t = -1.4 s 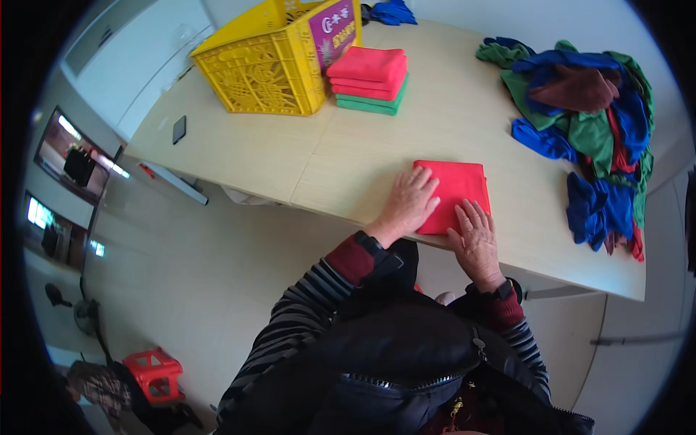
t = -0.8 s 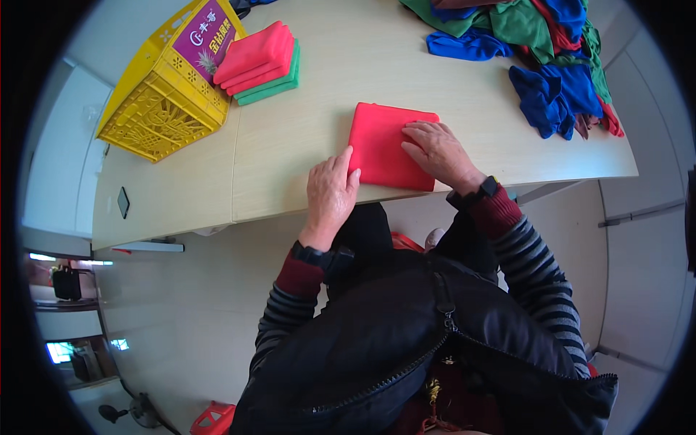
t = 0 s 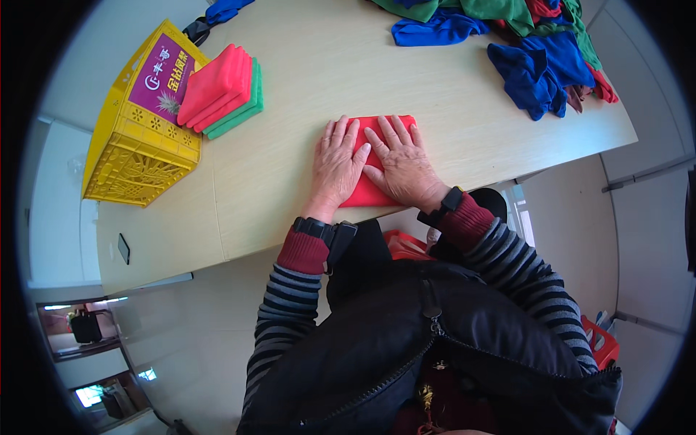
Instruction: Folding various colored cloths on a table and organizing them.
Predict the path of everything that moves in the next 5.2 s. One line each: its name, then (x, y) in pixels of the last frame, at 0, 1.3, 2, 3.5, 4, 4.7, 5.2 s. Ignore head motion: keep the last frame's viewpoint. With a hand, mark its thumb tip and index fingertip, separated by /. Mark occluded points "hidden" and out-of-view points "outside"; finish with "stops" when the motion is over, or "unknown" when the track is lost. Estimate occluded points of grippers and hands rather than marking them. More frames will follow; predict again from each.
folded red cloth: (374, 160) (374, 160) (374, 160) (374, 160) (374, 160) (374, 160) (335, 216)

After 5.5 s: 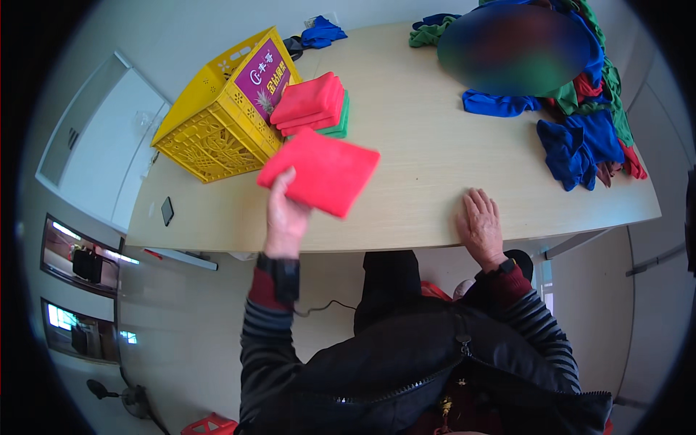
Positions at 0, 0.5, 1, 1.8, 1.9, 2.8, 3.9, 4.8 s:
folded red cloth: (321, 172) (295, 76) (289, 55) (291, 72) (291, 73) (299, 93) stops
long blue cloth: (569, 154) (569, 154) (569, 154) (569, 154) (569, 154) (569, 154) (528, 165) (402, 195)
left hand: (290, 168)/(299, 155) (277, 71)/(286, 67) (271, 48)/(280, 46) (274, 65)/(284, 61) (274, 68)/(285, 64) (273, 104)/(286, 112) (379, 218)/(377, 219) (357, 139)/(358, 140)
right hand: (459, 216)/(466, 194) (460, 221)/(468, 199) (461, 222)/(468, 199) (461, 223)/(468, 200) (461, 222)/(468, 199) (455, 220)/(463, 199) (508, 168)/(505, 162) (481, 168)/(480, 162)

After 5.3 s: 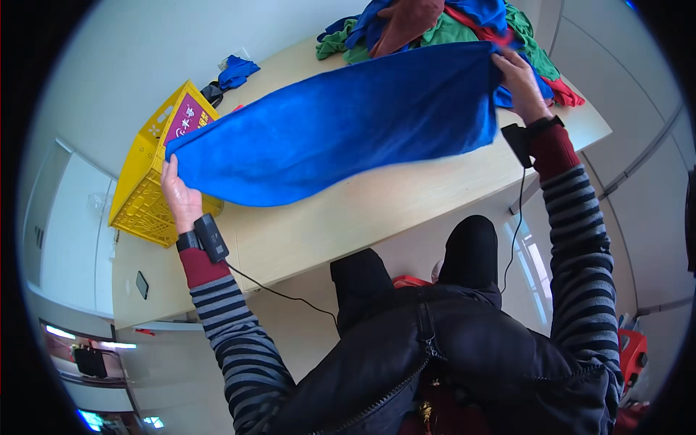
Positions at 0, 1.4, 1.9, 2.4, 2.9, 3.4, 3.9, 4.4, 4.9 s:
long blue cloth: (343, 123) (360, 192) (345, 203) (365, 213) (340, 202) (362, 204) (380, 200) (392, 129) (381, 133)
left hand: (175, 154)/(180, 145) (178, 201)/(188, 194) (238, 163)/(241, 166) (364, 170)/(359, 177) (376, 185)/(373, 187) (339, 151)/(334, 151) (322, 151)/(323, 147) (259, 97)/(261, 96) (239, 91)/(241, 92)
right hand: (492, 57)/(487, 53) (490, 85)/(484, 91) (416, 121)/(415, 130) (366, 166)/(368, 173) (375, 175)/(372, 184) (387, 190)/(385, 191) (436, 166)/(431, 161) (503, 89)/(497, 81) (490, 80)/(484, 65)

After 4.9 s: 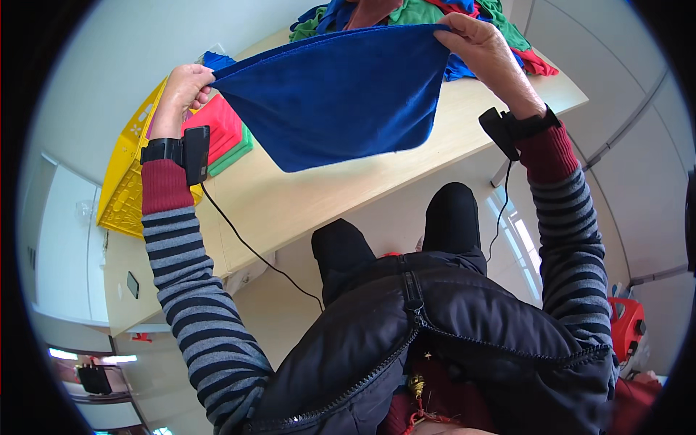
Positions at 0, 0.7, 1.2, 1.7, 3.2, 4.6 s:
long blue cloth: (343, 98) (373, 72) (315, 145) (314, 152) (315, 162) (326, 156)
left hand: (212, 74)/(214, 76) (244, 51)/(253, 48) (272, 158)/(275, 152) (297, 222)/(297, 209) (284, 174)/(280, 174) (303, 130)/(301, 114)
right hand: (441, 38)/(435, 26) (436, 69)/(438, 56) (295, 203)/(299, 200) (375, 132)/(378, 120) (382, 153)/(383, 150) (339, 180)/(335, 160)

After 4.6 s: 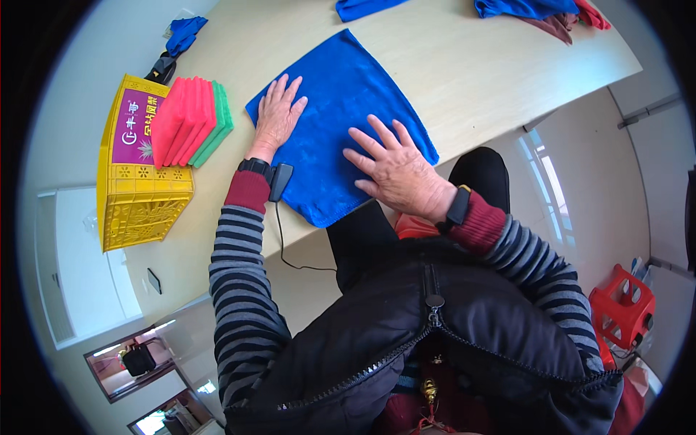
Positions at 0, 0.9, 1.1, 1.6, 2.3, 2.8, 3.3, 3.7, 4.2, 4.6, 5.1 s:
long blue cloth: (339, 125) (339, 125) (339, 125) (339, 125) (331, 145) (330, 154) (325, 160) (329, 135) (307, 137) (325, 141) (322, 138)
left hand: (304, 98)/(297, 77) (365, 48)/(349, 29) (349, 50)/(333, 33) (291, 188)/(282, 164) (320, 236)/(313, 227) (305, 249)/(299, 245) (256, 196)/(256, 197) (261, 148)/(258, 149) (312, 199)/(302, 182) (283, 211)/(270, 197) (286, 203)/(274, 192)
right hand: (365, 178)/(356, 150) (377, 168)/(374, 129) (371, 166)/(369, 127) (375, 164)/(375, 127) (376, 198)/(359, 160) (429, 171)/(406, 159) (377, 101)/(379, 97) (352, 76)/(359, 69) (357, 143)/(347, 120) (403, 128)/(405, 105) (390, 135)/(379, 121)

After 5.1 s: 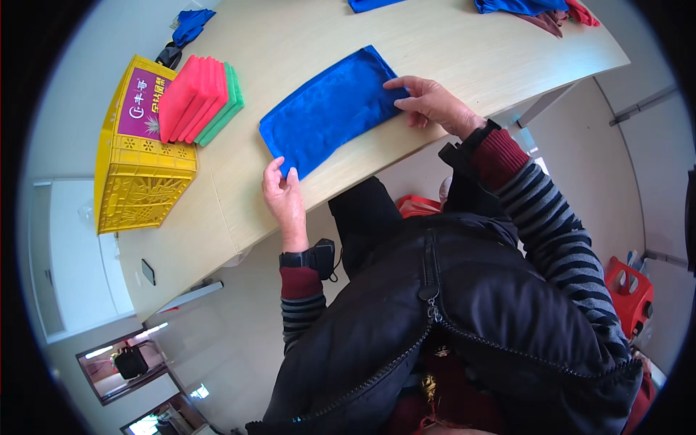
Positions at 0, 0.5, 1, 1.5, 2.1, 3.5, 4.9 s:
left hand: (292, 173)/(281, 163) (285, 181)/(274, 168) (299, 153)/(287, 134) (387, 139)/(385, 109) (379, 140)/(379, 109) (333, 99)/(322, 84) (340, 141)/(320, 119)
right hand: (397, 104)/(386, 93) (410, 110)/(399, 107) (418, 115)/(409, 109) (420, 119)/(412, 116) (381, 128)/(376, 107) (372, 134)/(368, 114) (356, 146)/(342, 118)

